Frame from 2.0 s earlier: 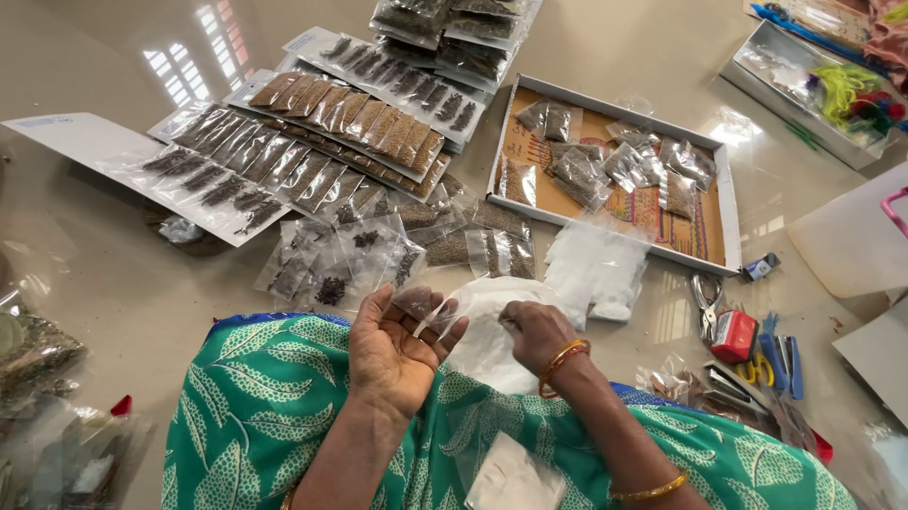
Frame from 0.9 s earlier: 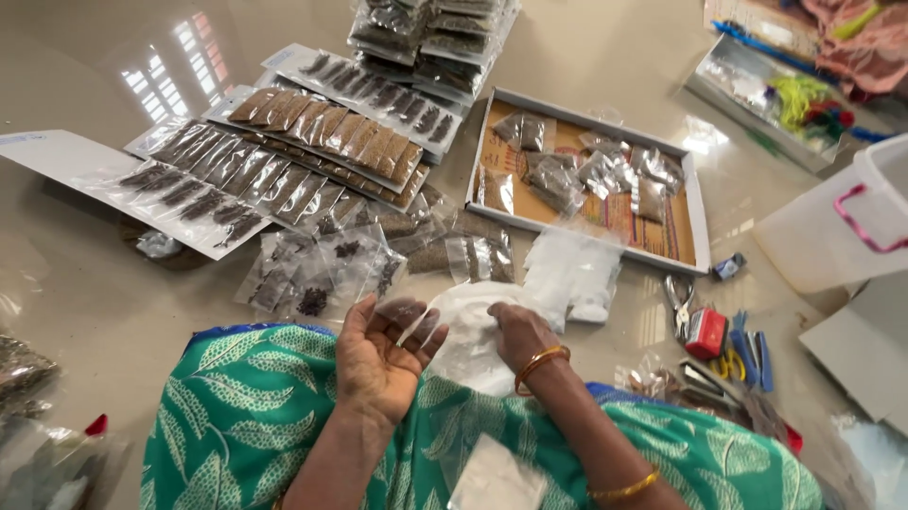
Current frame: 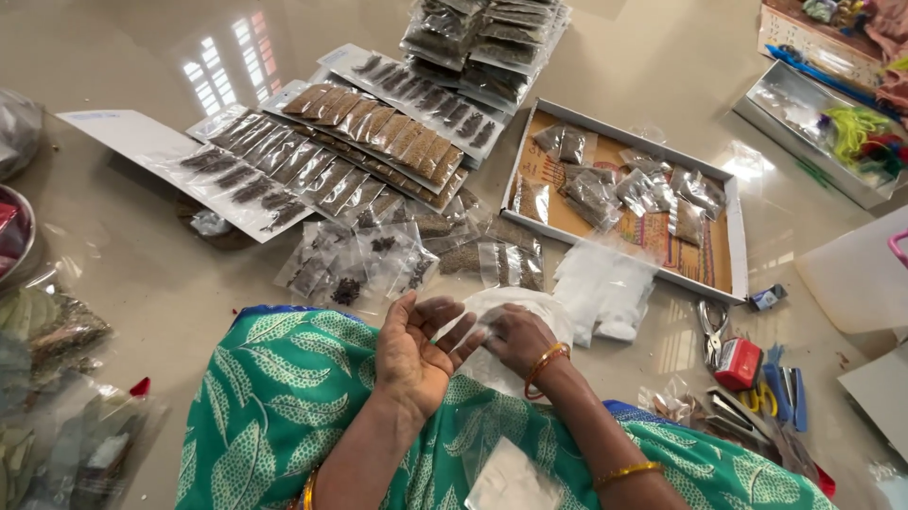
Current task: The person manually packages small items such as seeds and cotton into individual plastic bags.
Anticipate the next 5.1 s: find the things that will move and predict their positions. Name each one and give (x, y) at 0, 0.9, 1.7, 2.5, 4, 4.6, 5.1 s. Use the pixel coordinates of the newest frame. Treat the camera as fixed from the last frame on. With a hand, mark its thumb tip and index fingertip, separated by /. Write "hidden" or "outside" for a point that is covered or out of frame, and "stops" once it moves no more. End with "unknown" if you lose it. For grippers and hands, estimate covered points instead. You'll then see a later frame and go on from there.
small clear plastic bag: (457, 330) (473, 339) (508, 329) (493, 330) (561, 343) (620, 308) (621, 310)
left hand: (409, 296)/(441, 307) (426, 302)/(459, 312) (461, 311)/(487, 325) (449, 312)/(483, 319) (514, 340)/(530, 348) (494, 470)/(513, 398) (498, 391)/(497, 364)
right hand: (486, 339)/(486, 323) (495, 349)/(494, 336) (519, 320)/(512, 301) (536, 339)/(531, 330) (588, 335)/(575, 321) (632, 313)/(641, 313) (613, 319)/(620, 317)

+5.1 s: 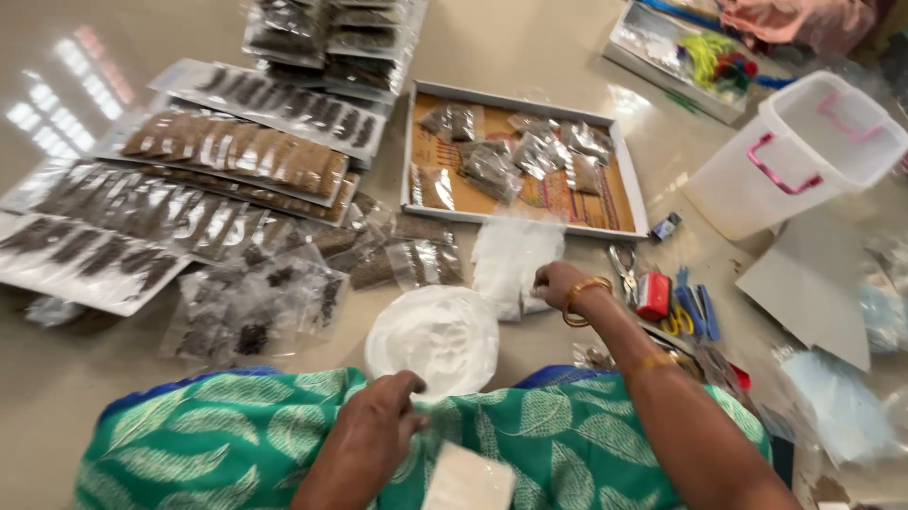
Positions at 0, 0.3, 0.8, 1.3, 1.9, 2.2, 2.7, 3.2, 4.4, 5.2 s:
small clear plastic bag: hidden (438, 420) (412, 449) (435, 453) (441, 453) (428, 458) (432, 448) hidden hidden hidden
small clear plastic bag: hidden hidden hidden hidden hidden hidden hidden outside outside (489, 495)
left hand: (424, 419)/(416, 389) (405, 375)/(399, 385) (407, 394)/(412, 428) (416, 403)/(410, 422) (419, 411)/(426, 407) (426, 398)/(424, 411) (382, 430)/(396, 423) unknown
right hand: (531, 295)/(537, 290) (469, 360)/(457, 350) (418, 437)/(433, 453) (458, 404)/(458, 430) (473, 393)/(463, 431) (459, 431)/(452, 443) (493, 416)/(483, 414) outside/(477, 473) (531, 488)/(523, 489) (523, 490)/(514, 497)

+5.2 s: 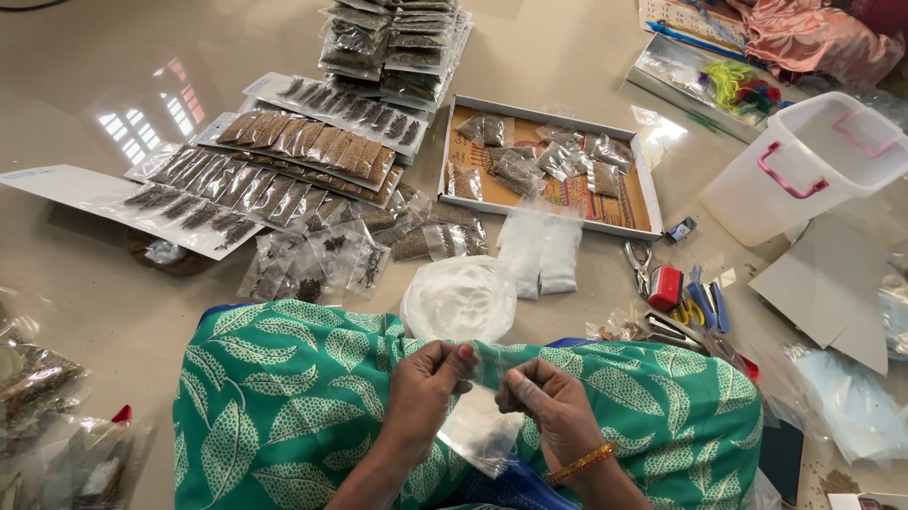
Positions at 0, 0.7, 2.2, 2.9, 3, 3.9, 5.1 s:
small clear plastic bag: (490, 371) (495, 385) (489, 399) hidden hidden (477, 382) (465, 305)
left hand: (470, 345)/(476, 367) (480, 369)/(482, 381) (482, 406)/(470, 394) (481, 382)/(483, 377) (483, 381)/(481, 375) (463, 380)/(460, 375) (495, 312)/(468, 282)
right hand: (516, 374)/(510, 381) (518, 367)/(506, 380) (505, 403)/(505, 392) (497, 365)/(503, 359) (498, 360)/(504, 353) (493, 384)/(497, 372) (463, 404)/(489, 346)

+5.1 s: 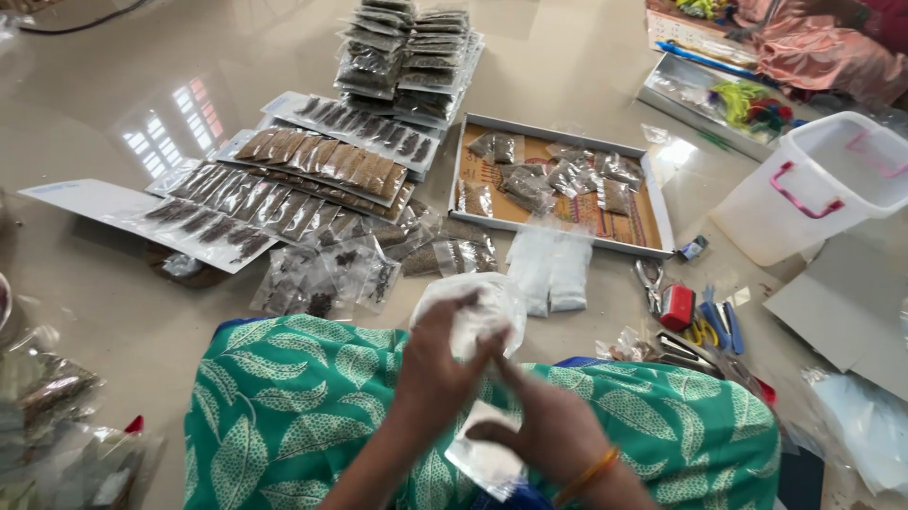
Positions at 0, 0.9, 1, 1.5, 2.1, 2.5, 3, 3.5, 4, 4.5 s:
small clear plastic bag: (477, 333) (408, 293) (412, 293) (408, 300) (417, 308) (410, 300) (408, 301) (410, 299) (398, 294) (380, 270)
left hand: (508, 343)/(481, 312) (381, 281)/(405, 286) (383, 282)/(406, 288) (391, 291)/(419, 298) (407, 292)/(434, 300) (416, 294)/(444, 299) (404, 288)/(434, 287) (401, 291)/(430, 290) (405, 289)/(431, 288) (404, 276)/(420, 265)
right hand: (473, 435)/(499, 374) (438, 338)/(438, 293) (440, 335)/(439, 303) (461, 302)/(463, 295) (469, 285)/(467, 273) (465, 292)/(459, 277) (485, 309)/(481, 295) (489, 296)/(481, 292) (465, 278)/(462, 268) (468, 283)/(473, 261)

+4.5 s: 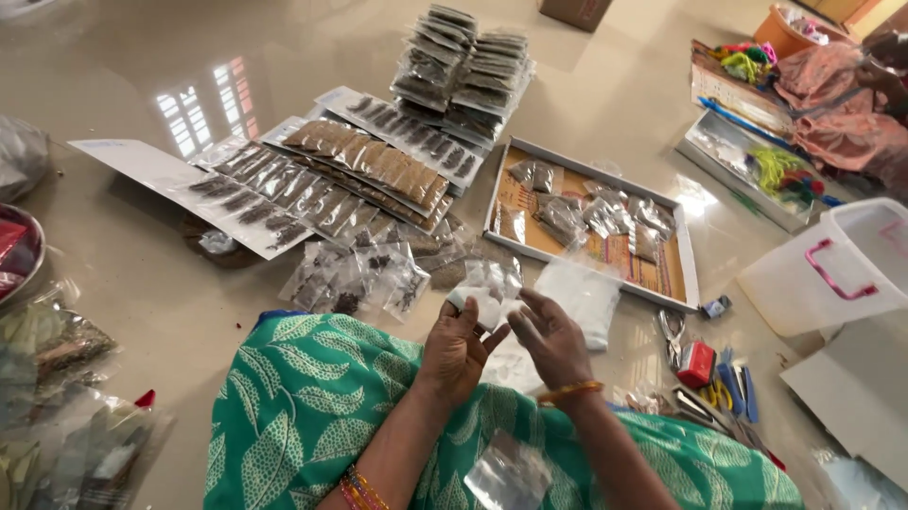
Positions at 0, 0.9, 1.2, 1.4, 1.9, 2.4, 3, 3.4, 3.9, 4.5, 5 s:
small clear plastic bag: (484, 300) (522, 323) (530, 337) (594, 320) (591, 329) (602, 331) stops
small clear plastic bag: hidden hidden hidden hidden hidden (521, 422) (537, 428) (541, 423) (542, 410) (548, 415) (552, 412)
left hand: (458, 297)/(474, 288) (502, 314)/(505, 309) (517, 330)/(519, 322) (530, 380)/(520, 379) (507, 464)/(513, 410) (514, 413)/(512, 400) (540, 414)/(521, 425) (546, 400)/(533, 406) (548, 380)/(535, 404) (552, 411)/(538, 398) (551, 406)/(539, 398)
right hand: (518, 313)/(523, 291) (555, 317)/(547, 318) (555, 335)/(553, 329) (614, 318)/(614, 319) (603, 330)/(603, 328) (575, 328)/(576, 325) (564, 411)/(563, 419) (551, 414)/(548, 420) (541, 408)/(545, 426) (563, 413)/(564, 408) (564, 415)/(567, 410)

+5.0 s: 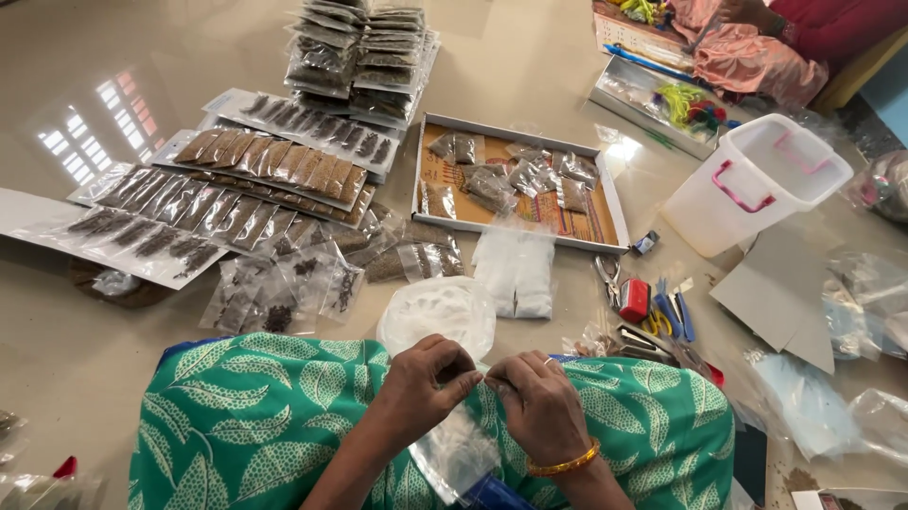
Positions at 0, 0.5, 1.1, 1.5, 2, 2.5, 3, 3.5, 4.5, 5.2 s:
small clear plastic bag: (482, 385) (474, 388) (475, 390) (477, 380) (480, 386) (458, 375) (458, 383) (452, 372) (440, 350) (369, 323)
left hand: (479, 380)/(467, 374) (469, 383)/(466, 377) (478, 396)/(453, 391) (469, 383)/(461, 377) (476, 377)/(453, 383) (439, 377)/(432, 374) (437, 381)/(436, 386) (462, 403)/(458, 409) (438, 314)/(427, 309) (350, 296)/(370, 306)
right hand: (496, 385)/(497, 379) (492, 388)/(488, 380) (485, 390)/(496, 385) (490, 385)/(492, 365) (500, 380)/(499, 370) (488, 384)/(485, 368) (456, 421)/(452, 374) (463, 437)/(462, 421) (413, 406)/(431, 329) (453, 287)/(453, 289)

